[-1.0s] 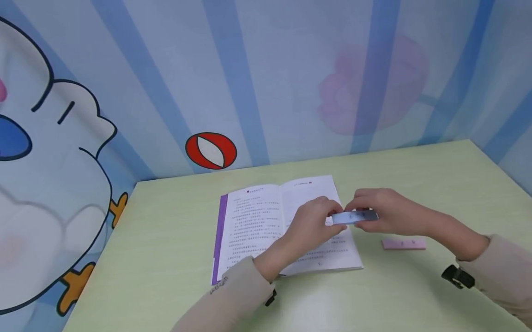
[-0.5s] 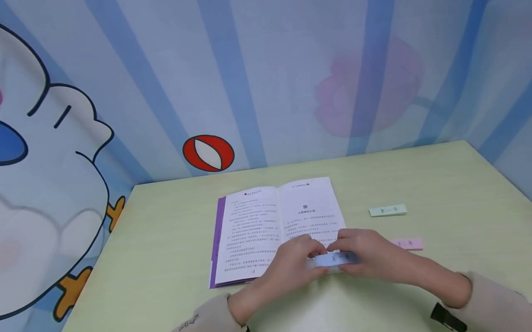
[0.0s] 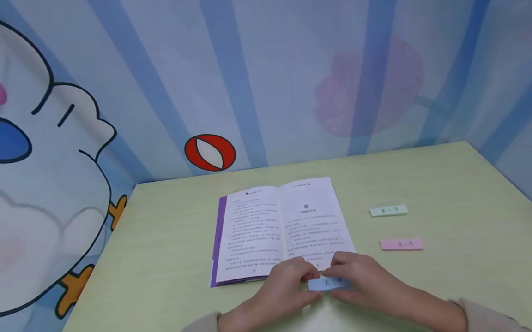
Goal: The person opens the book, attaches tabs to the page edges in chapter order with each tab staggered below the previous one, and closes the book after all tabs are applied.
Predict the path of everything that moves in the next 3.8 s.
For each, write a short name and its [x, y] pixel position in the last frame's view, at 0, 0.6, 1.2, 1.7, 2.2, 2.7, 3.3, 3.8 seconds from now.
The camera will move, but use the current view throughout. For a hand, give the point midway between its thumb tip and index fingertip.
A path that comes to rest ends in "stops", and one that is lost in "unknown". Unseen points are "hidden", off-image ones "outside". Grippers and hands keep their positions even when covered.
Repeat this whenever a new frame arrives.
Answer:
blue sticky tab pad: [329, 284] [326, 288] [326, 301] stops
blue labeled sticky tab: [329, 282] [326, 285] [331, 269] [342, 203] [335, 187] [339, 186] [340, 189] [341, 190]
left hand: [315, 278] [313, 281] [310, 297] [311, 233] [315, 200] [325, 196] [331, 194] [326, 195]
right hand: [320, 277] [322, 279] [328, 259] [339, 197] [334, 182] [334, 181] [337, 185] [338, 186]

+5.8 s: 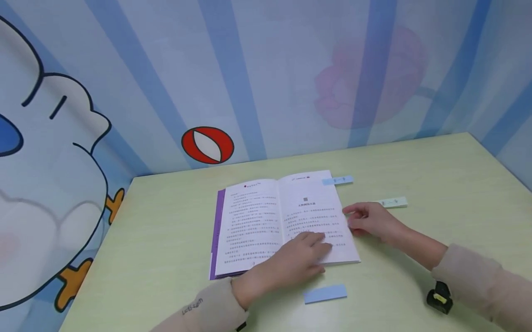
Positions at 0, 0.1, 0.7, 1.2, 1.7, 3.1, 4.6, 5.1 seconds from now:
left hand: [323, 250] [324, 250] [323, 246] [323, 233] [323, 213] [305, 192] [229, 213] [231, 220]
right hand: [338, 214] [338, 214] [338, 214] [336, 207] [333, 201] [301, 204] [282, 241] [280, 246]

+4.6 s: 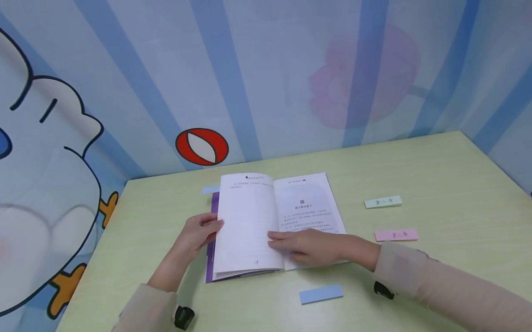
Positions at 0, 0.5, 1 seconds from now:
left hand: [225, 215] [226, 221] [270, 222]

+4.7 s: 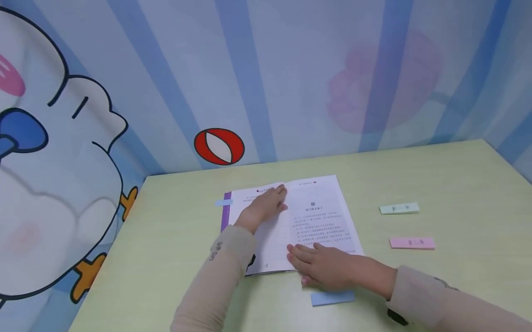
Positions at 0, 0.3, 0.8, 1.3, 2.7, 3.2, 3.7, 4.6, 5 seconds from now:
green sticky tab pad: [399, 208] [399, 208] [399, 208] [399, 208] [399, 208] [398, 211] [388, 199] [363, 207] [354, 222]
green labeled sticky tab: [399, 207] [399, 207] [399, 207] [399, 207] [399, 207] [398, 210] [388, 199] [363, 206] [354, 221]
left hand: [285, 195] [286, 195] [285, 194] [293, 190] [378, 204] [377, 211] [369, 202] [347, 210] [339, 224]
right hand: [291, 260] [295, 267] [293, 262] [295, 250] [388, 208] [384, 210] [374, 201] [354, 211] [344, 222]

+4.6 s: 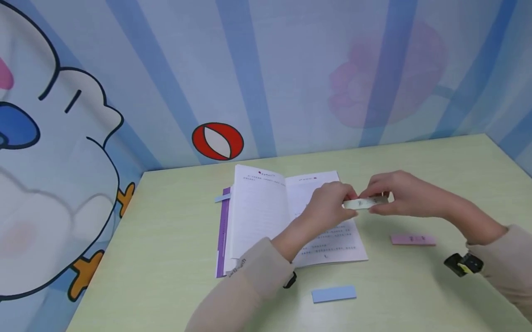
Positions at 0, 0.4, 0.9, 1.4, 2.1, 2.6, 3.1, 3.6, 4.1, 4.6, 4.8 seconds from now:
green sticky tab pad: [366, 203] [357, 218] [344, 250] [336, 267] [333, 274] stops
green labeled sticky tab: [366, 202] [357, 217] [344, 249] [336, 266] [333, 272] [333, 271] [341, 258] [349, 235] [348, 214] [350, 194] [351, 191]
left hand: [349, 206] [341, 220] [328, 247] [320, 263] [320, 269] [319, 267] [316, 269] [316, 267] [326, 203] [333, 176] [331, 182]
right hand: [356, 207] [346, 218] [336, 247] [330, 262] [331, 268] [332, 271] [337, 251] [345, 229] [347, 207] [346, 189] [346, 186]

